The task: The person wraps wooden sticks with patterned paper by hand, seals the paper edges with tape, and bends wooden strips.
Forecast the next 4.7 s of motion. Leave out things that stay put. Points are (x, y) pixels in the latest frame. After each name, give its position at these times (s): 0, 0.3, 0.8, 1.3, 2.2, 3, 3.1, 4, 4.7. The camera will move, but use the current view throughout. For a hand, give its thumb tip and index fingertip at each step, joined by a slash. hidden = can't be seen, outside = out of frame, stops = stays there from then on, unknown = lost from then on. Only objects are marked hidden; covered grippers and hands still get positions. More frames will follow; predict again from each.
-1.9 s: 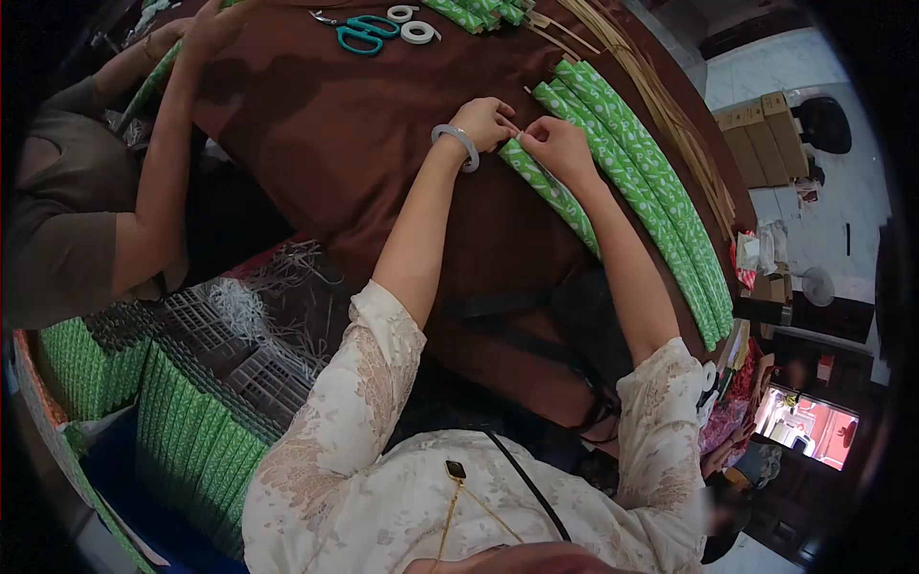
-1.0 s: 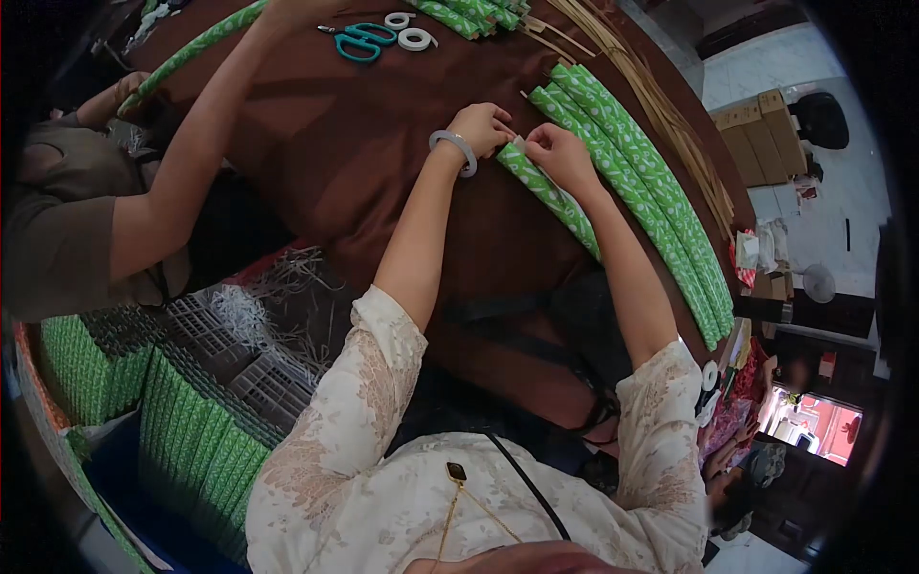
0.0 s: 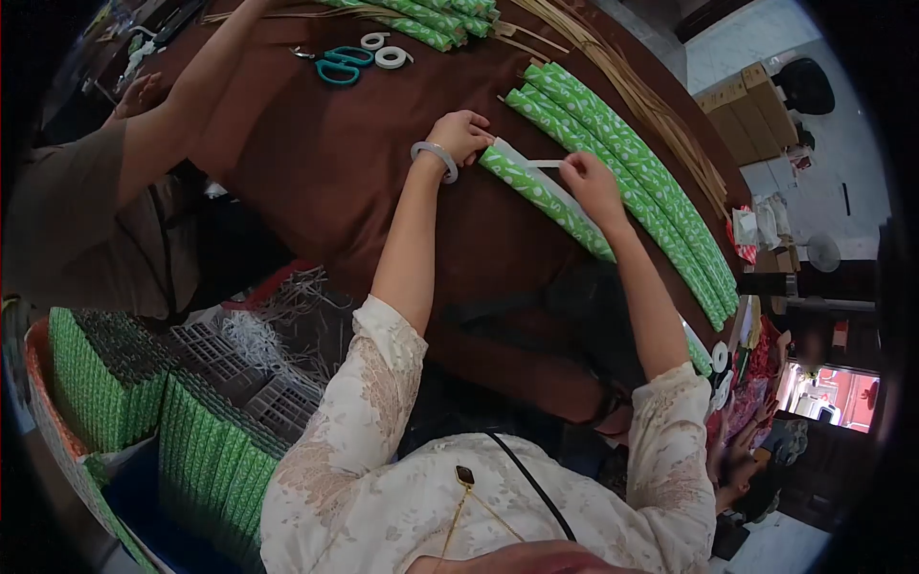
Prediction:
green patterned paper roll: (582, 227) (600, 246) (627, 264) (628, 263) (626, 267) (617, 270) (618, 270) (611, 267) (607, 267)
white tape backing strip: (547, 164) (675, 284) (716, 386) (719, 414) (752, 430) (735, 407) (729, 417) stops
left hand: (490, 139)/(486, 126) (490, 139)/(486, 126) (508, 132)/(514, 113) (582, 244)/(594, 225) (575, 240)/(593, 228) (565, 233)/(590, 224) stops
right hand: (563, 165)/(567, 167) (732, 328)/(727, 328) (740, 446)/(743, 434) (709, 358)/(708, 354) (754, 434)/(750, 429) (719, 402)/(709, 398) (723, 398)/(708, 388) (709, 401)/(709, 397) (740, 441)/(736, 441)

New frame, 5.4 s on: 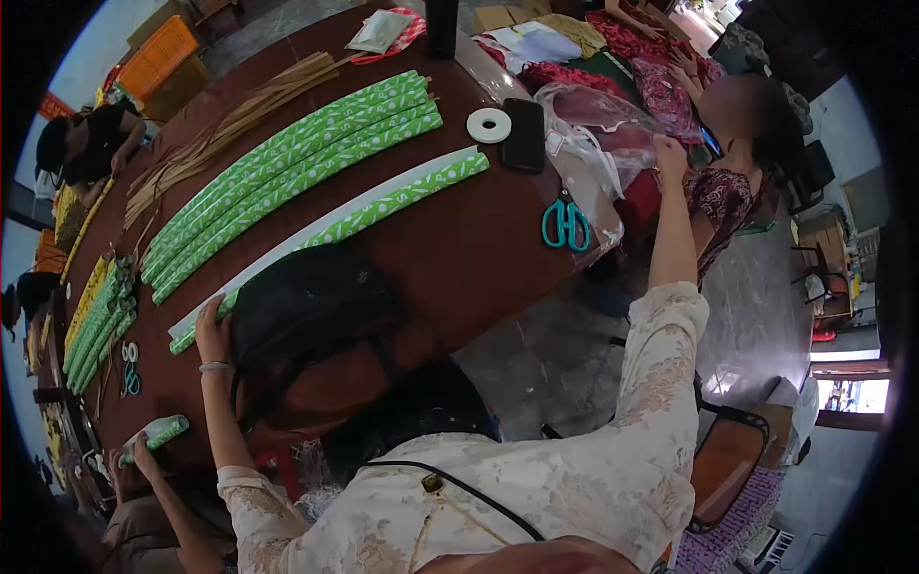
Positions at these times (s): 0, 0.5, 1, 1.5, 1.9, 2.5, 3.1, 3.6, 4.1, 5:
green patterned paper roll: (329, 231) (328, 229) (325, 230) (306, 241) (266, 264) (267, 265) (279, 265) (266, 265) (268, 264) (273, 262)
right hand: (654, 132)/(660, 135) (611, 181)/(618, 177) (596, 161)/(602, 172) (604, 101)/(607, 106) (427, 169)/(429, 164) (338, 213)/(337, 203) (334, 216)/(338, 212) (337, 216)/(338, 211) (353, 211)/(348, 203) (368, 201)/(357, 204)

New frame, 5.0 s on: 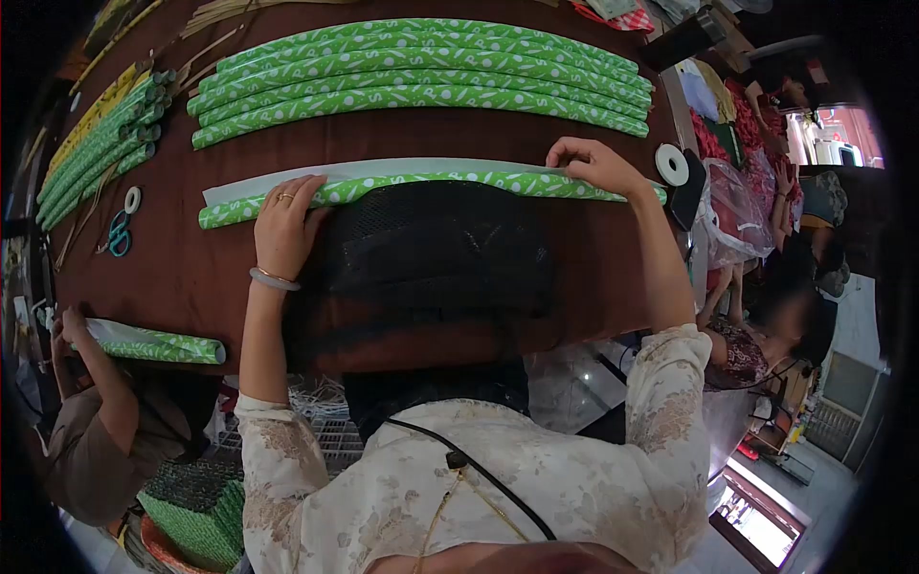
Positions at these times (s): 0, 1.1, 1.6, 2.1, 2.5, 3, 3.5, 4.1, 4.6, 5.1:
green patterned paper roll: (428, 174) (435, 169) (433, 170) (438, 169) (429, 171) (437, 168) (425, 168) (420, 170) (415, 169) (407, 169)
right hand: (571, 175)/(554, 168) (587, 174)/(572, 163) (586, 171)/(576, 164) (622, 151)/(610, 146) (622, 161)/(612, 151) (649, 179)/(633, 166) (624, 161)/(615, 155) (457, 161)/(447, 154) (453, 165)/(448, 158) (424, 155)/(408, 147)

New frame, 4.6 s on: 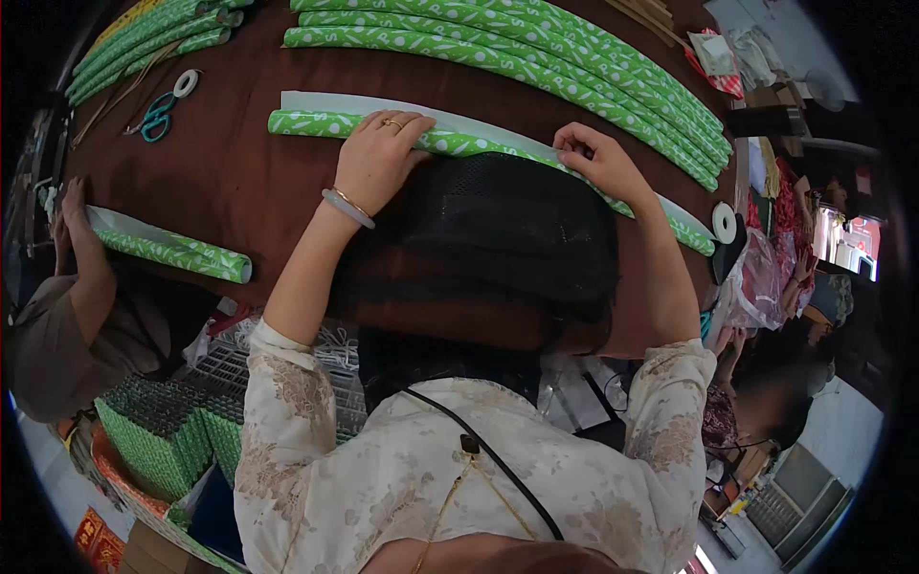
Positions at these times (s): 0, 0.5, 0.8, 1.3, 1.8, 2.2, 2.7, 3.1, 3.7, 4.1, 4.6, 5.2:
green patterned paper roll: (503, 145) (498, 142) (497, 143) (511, 138) (518, 138) stops
thin wooden strip: hidden hidden hidden hidden hidden hidden hidden outside outside outside hidden (538, 418)
left hand: (419, 150)/(430, 120) (419, 150)/(427, 120) (418, 150)/(425, 121) (421, 153)/(428, 118) (425, 156)/(431, 126) (390, 136)/(410, 113) (317, 120)/(321, 103) (345, 121)/(351, 103) (361, 119)/(371, 104) (350, 110)/(353, 90) (440, 399)/(498, 322) (499, 443)/(509, 412)
right hand: (564, 158)/(559, 150) (542, 138)/(526, 124) (455, 114)/(444, 109) (598, 174)/(593, 164) (672, 312)/(671, 299) (684, 252)/(678, 242) outside outside outside unknown

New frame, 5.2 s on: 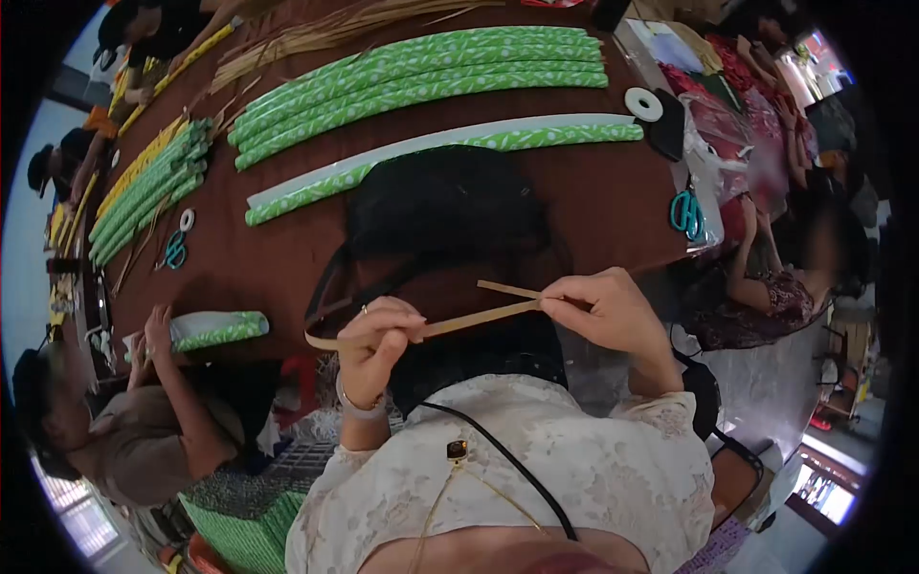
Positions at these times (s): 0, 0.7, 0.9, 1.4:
thin wooden strip: (457, 323) (437, 264) (443, 262) (429, 267)
left hand: (405, 342)/(417, 320) (335, 274)/(339, 265) (310, 280)/(316, 274) (293, 294)/(298, 286)
right hand: (552, 306)/(550, 299) (563, 245)/(563, 254) (578, 238)/(579, 248) (594, 236)/(594, 245)

